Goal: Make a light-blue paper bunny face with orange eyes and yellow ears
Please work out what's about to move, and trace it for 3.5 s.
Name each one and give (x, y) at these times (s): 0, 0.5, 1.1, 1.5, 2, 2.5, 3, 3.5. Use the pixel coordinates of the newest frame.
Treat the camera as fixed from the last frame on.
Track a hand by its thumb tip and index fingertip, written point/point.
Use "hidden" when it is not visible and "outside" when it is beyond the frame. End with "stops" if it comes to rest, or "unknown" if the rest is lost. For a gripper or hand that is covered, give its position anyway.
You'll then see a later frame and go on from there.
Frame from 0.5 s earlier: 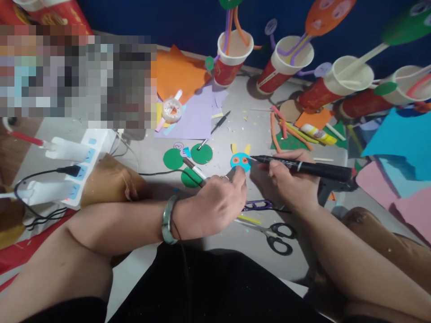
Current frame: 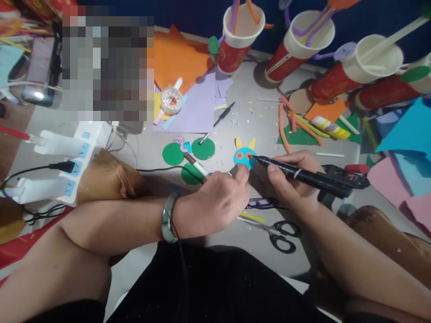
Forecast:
black marker pen: (302, 176) (297, 176) (295, 177) (298, 177) (298, 176) (293, 177) (288, 178) (285, 177)
left hand: (230, 193)/(236, 185) (231, 191)/(237, 183) (230, 187)/(236, 179) (230, 187)/(237, 176) (230, 189)/(236, 180) (230, 188)/(237, 177) (233, 186)/(242, 173) (233, 186)/(242, 172)

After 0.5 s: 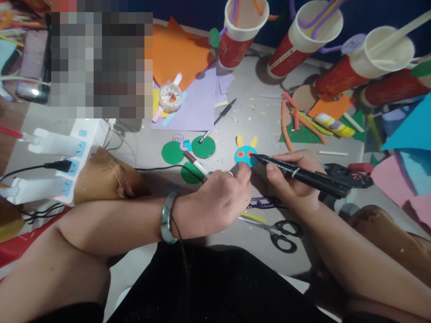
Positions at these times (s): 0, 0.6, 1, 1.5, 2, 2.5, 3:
black marker pen: (300, 175) (298, 176) (300, 176) (301, 175) (296, 176) (291, 177) (287, 175)
left hand: (232, 190)/(238, 181) (230, 187)/(237, 177) (230, 186)/(238, 175) (230, 188)/(236, 179) (231, 188)/(238, 176) (234, 185)/(243, 172) (234, 185)/(243, 171)

